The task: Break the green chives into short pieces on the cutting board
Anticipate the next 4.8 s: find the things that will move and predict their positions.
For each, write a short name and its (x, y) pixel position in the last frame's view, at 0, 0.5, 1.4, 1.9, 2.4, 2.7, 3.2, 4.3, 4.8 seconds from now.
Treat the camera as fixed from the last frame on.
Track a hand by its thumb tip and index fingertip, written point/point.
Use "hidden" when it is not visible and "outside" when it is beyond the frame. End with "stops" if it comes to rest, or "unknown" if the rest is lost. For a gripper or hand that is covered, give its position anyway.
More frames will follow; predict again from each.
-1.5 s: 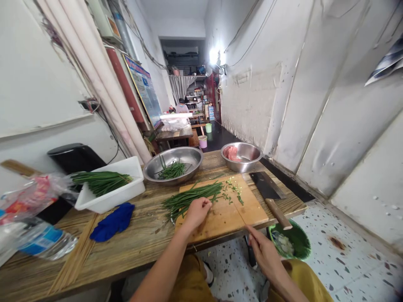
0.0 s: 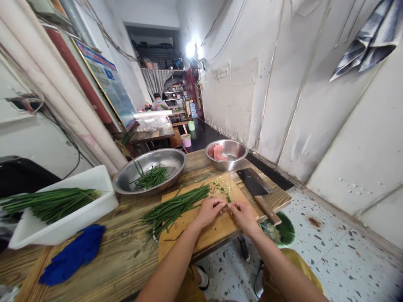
thin bamboo skewer: (228, 205) (226, 205) (232, 211) stops
small bunch of short chive pieces: hidden hidden (219, 201) (219, 209) stops
left hand: (226, 204)/(228, 208) (224, 201)/(228, 203) (218, 197)/(221, 195) (218, 199)/(221, 198) (219, 199)/(221, 199) stops
right hand: (229, 204)/(229, 211) (227, 205)/(225, 211) (240, 225)/(235, 218) stops

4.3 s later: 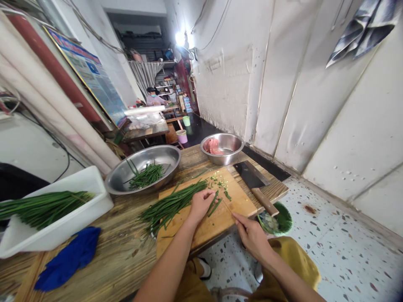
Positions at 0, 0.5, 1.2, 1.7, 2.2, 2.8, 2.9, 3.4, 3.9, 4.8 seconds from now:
thin bamboo skewer: (228, 207) (227, 207) (227, 208) (227, 209) (227, 210) (227, 201) (229, 198) (237, 200) (227, 211) (226, 211)
small bunch of short chive pieces: (215, 207) (214, 207) (214, 207) (215, 207) (214, 208) (222, 204) (223, 204) (227, 204) (222, 221) (221, 222)
left hand: (215, 194)/(218, 195) (216, 195)/(217, 196) (215, 196)/(216, 196) (215, 195)/(216, 196) (216, 196)/(216, 197) (221, 199)/(222, 200) (215, 194)/(217, 195) (218, 204)/(218, 207) (212, 197)/(217, 197) (213, 196)/(216, 194)
right hand: (238, 221)/(230, 214) (237, 222)/(230, 214) (237, 222)/(229, 215) (237, 223)/(229, 216) (237, 223)/(229, 216) (232, 206)/(224, 203) (233, 202)/(226, 198) (239, 205)/(234, 202) (233, 220)/(227, 218) (233, 220)/(226, 221)

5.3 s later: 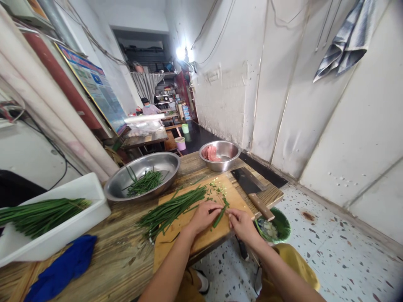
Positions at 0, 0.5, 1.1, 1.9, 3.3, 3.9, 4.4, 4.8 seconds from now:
left hand: (221, 209)/(225, 209) (198, 207)/(199, 205) (209, 197)/(211, 199) (209, 196)/(211, 197) (209, 195)/(212, 195) (216, 202)/(218, 208) (199, 198)/(195, 187) (197, 207)/(194, 192)
right hand: (229, 215)/(225, 220) (229, 213)/(225, 208) (230, 213)/(225, 213) (229, 216)/(223, 217) (229, 216)/(223, 217) (230, 213)/(224, 213) stops

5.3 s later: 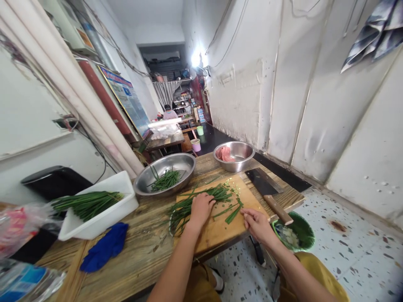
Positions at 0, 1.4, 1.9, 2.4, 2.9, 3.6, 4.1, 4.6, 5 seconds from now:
left hand: (215, 202)/(215, 200) (221, 195)/(223, 197) (224, 197)/(226, 200) (218, 195)/(218, 196) (221, 196)/(222, 198) (220, 196)/(220, 200) (220, 194)/(221, 195) stops

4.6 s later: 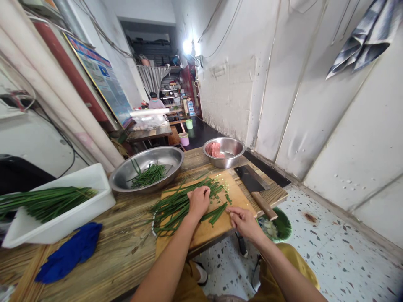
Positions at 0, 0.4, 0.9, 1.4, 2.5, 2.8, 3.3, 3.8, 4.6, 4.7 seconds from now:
left hand: (208, 191)/(211, 192) (208, 191)/(211, 192) (211, 192)/(213, 191) (210, 192)/(212, 193) (211, 193)/(214, 195) (218, 198)/(220, 201) (211, 194)/(210, 195) (211, 191)/(213, 191) stops

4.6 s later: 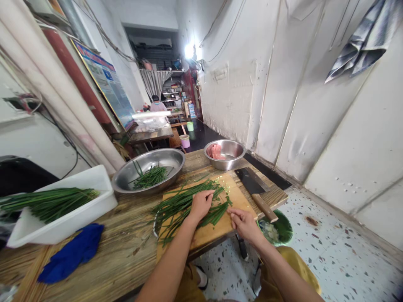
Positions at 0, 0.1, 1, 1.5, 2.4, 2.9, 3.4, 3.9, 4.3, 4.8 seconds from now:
left hand: (212, 194)/(216, 192) (212, 194)/(216, 192) (220, 196)/(219, 197) (216, 190)/(219, 192) (216, 190)/(219, 190) (215, 190)/(219, 190) (220, 196)/(225, 197) (219, 195)/(220, 196) (215, 191)/(217, 191) (216, 191)/(220, 192)

